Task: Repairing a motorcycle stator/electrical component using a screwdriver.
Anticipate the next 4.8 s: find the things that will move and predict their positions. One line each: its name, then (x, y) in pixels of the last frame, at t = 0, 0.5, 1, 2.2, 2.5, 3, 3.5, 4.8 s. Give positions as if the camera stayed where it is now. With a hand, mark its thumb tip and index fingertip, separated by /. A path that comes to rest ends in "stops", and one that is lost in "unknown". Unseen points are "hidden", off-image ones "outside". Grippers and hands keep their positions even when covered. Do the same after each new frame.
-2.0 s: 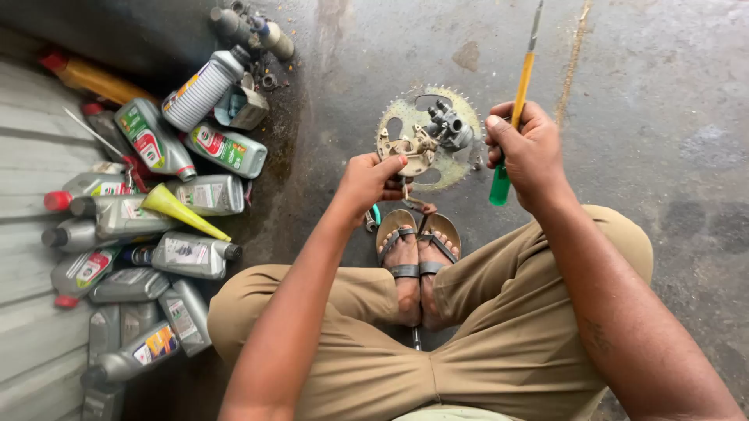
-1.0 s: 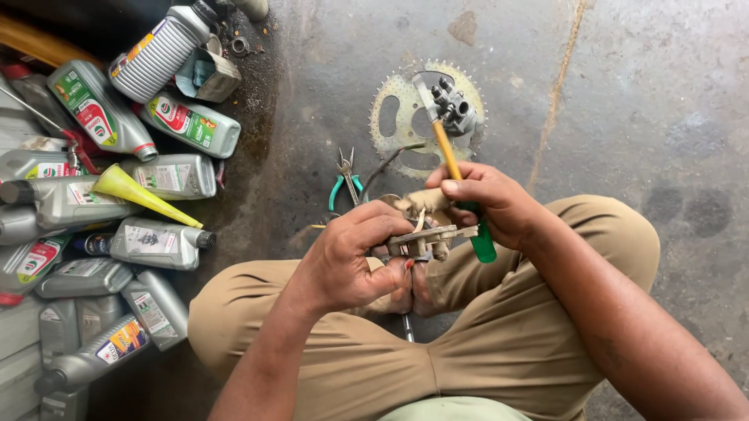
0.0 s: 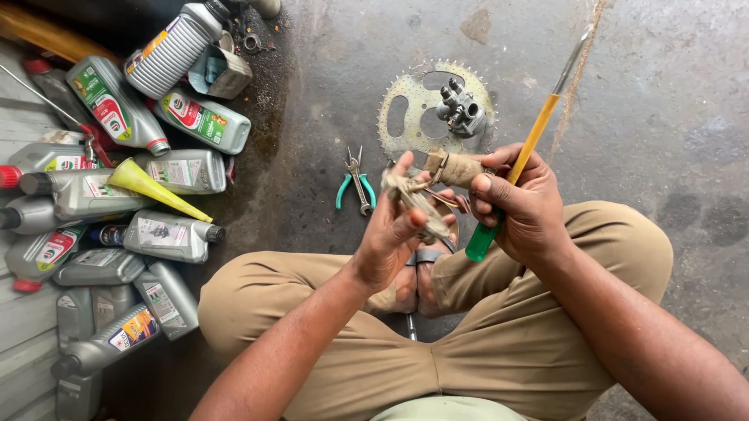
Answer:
round metal stator plate with coil and wires: (415, 205) (377, 235) (301, 178) (354, 196) (376, 163) (393, 188) (360, 167) (350, 160)
screwdriver with green handle and yellow shaft: (530, 143) (501, 200) (470, 159) (437, 140) stops
left hand: (403, 195)/(408, 159) (385, 255)/(376, 154) (306, 174)/(267, 115) (368, 177)/(379, 95) (389, 168)/(414, 144) (423, 186)/(395, 133) (388, 167)/(372, 128) (316, 158)/(345, 116)
right hand: (483, 179)/(491, 163) (457, 241)/(463, 215) (468, 173)/(472, 152) (421, 181)/(414, 167) (444, 145)/(438, 141) (443, 144)/(438, 131) (442, 132)/(452, 113) (366, 233)/(376, 196)

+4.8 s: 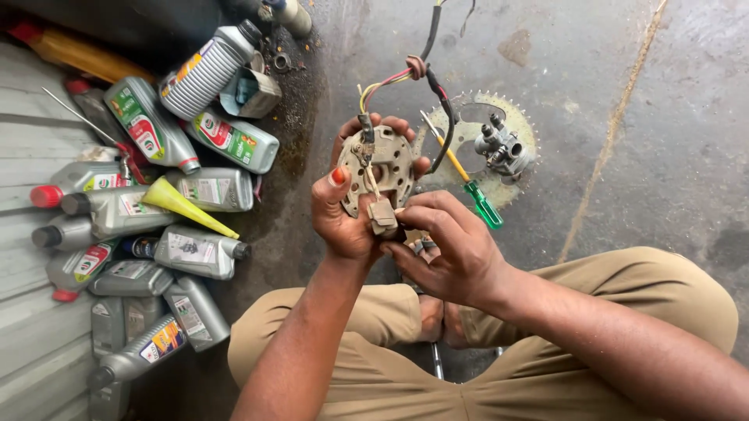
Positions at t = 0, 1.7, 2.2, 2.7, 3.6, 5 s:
round metal stator plate with coil and wires: (376, 172) hidden hidden hidden (477, 143) (474, 199)
screwdriver with green handle and yellow shaft: (461, 172) (461, 172) (461, 172) (506, 134) hidden hidden

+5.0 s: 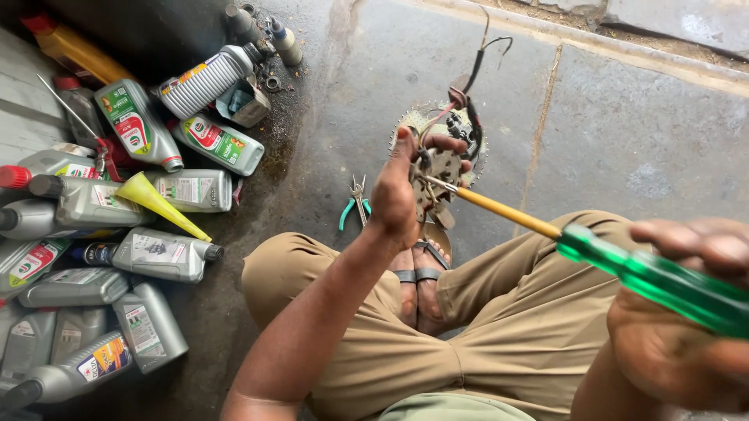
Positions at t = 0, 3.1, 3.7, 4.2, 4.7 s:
round metal stator plate with coil and wires: (433, 181) (441, 196) (472, 235) (457, 236) (455, 234)
screwdriver with green handle and yellow shaft: (550, 233) hidden hidden (511, 392) (502, 381)
left hand: (397, 132)/(450, 147) (423, 160)/(456, 166) (473, 214)/(494, 228) (454, 213)/(470, 228) (451, 214)/(463, 228)

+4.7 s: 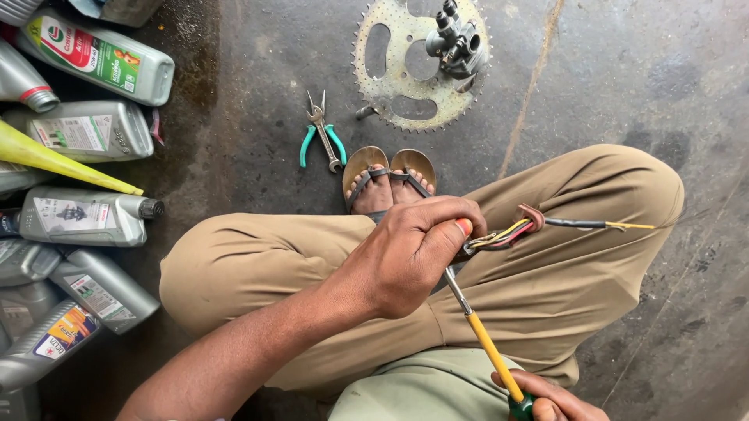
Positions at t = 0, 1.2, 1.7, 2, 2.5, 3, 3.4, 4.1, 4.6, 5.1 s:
round metal stator plate with coil and wires: (463, 250) (386, 142) (393, 137) (395, 139) (389, 119) (393, 120) (404, 114) (404, 138) (404, 127) (406, 127)
screwdriver with green handle and yellow shaft: (501, 368) (565, 215) (565, 262) (560, 267) (556, 195) (531, 205) (523, 204) (527, 214) (538, 250) (585, 210)
left hand: (460, 224)/(474, 235) (349, 78)/(403, 71) (352, 85)/(406, 67) (357, 88)/(411, 76) (348, 71)/(396, 53) (358, 67)/(402, 61) (372, 73)/(420, 66) (385, 102)/(436, 97) (375, 88)/(424, 81) (366, 82)/(418, 73)
right hand: (541, 397)/(516, 377) (713, 303)/outside (680, 330)/(735, 327) (670, 327)/(726, 318) (688, 231)/(667, 226) (639, 245)/(593, 245) (621, 226)/(561, 214) (566, 265)/(551, 236) (567, 317)/(574, 256) (686, 263)/outside

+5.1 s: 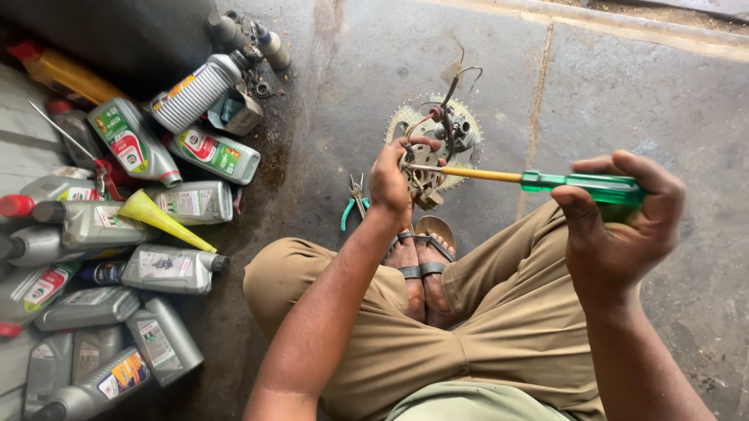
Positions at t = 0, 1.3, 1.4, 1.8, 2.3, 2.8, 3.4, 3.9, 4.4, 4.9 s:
round metal stator plate with coil and wires: (421, 172) (408, 161) (408, 164) (403, 168) (398, 168) (403, 156) stops
screwdriver with green handle and yellow shaft: (515, 178) (477, 129) (479, 132) (477, 134) (476, 131) (495, 119) (499, 114) (496, 114) (528, 102) (534, 171)
left hand: (395, 145)/(426, 139) (380, 142)/(417, 132) (380, 142)/(418, 132) (379, 145)/(416, 135) (373, 142)/(403, 128) (375, 134)/(405, 123) (377, 134)/(404, 121) (375, 132)/(401, 121) (376, 134)/(405, 122) (379, 139)/(406, 128)
right hand: (569, 193)/(614, 167) (558, 121)/(592, 76) (564, 120)/(594, 75) (568, 122)/(595, 84) (569, 108)/(595, 73) (595, 94)/(629, 64) (600, 89)/(625, 57) (602, 89)/(618, 66) (624, 76)/(658, 46) (574, 136)/(581, 130)

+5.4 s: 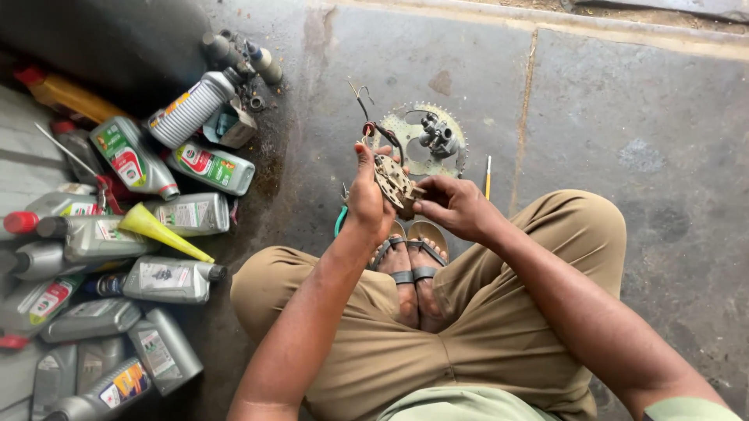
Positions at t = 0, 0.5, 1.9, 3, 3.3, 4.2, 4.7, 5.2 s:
round metal stator plate with coil and wires: (392, 181) (405, 171) (427, 183) (422, 186) (411, 185) (386, 168) (397, 176) (413, 177)
left hand: (359, 151)/(387, 146) (446, 198)/(406, 146) (458, 212)/(426, 155) (458, 216)/(424, 154) (454, 211)/(416, 157) (410, 184)/(382, 136) (416, 192)/(398, 140) (432, 195)/(405, 144)
right hand: (418, 210)/(416, 190) (441, 194)/(428, 177) (436, 171)/(439, 166) (434, 172)/(430, 168) (453, 160)/(446, 159) (404, 209)/(408, 177) (430, 190)/(430, 185) (436, 183)/(429, 162)

